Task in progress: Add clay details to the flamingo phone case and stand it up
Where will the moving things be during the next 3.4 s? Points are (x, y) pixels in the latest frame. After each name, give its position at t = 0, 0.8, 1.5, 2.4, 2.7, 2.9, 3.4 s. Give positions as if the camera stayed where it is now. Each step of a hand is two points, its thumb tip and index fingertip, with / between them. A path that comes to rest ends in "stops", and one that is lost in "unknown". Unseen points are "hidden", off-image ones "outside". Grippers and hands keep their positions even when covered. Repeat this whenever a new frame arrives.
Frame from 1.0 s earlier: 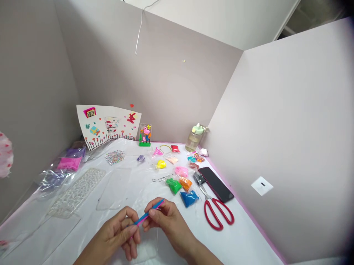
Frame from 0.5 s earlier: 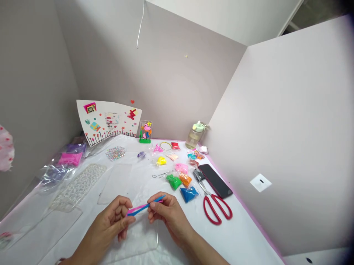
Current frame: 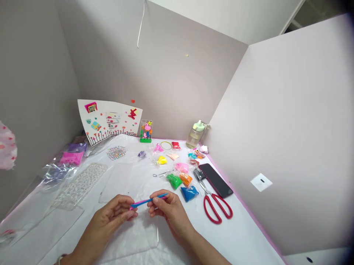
blue and pink clay strand: (147, 202) (141, 200) (139, 204) stops
left hand: (134, 208)/(133, 206) (127, 196)/(130, 199) (128, 198)/(133, 201) (130, 200)/(129, 204) (128, 198)/(128, 200) (126, 196)/(127, 200) (124, 196)/(126, 199)
right hand: (152, 199)/(150, 198) (150, 198)/(147, 204) (149, 200)/(145, 204) (147, 206)/(144, 207) (147, 204)/(143, 206) (148, 201)/(148, 204) (149, 200)/(150, 204)

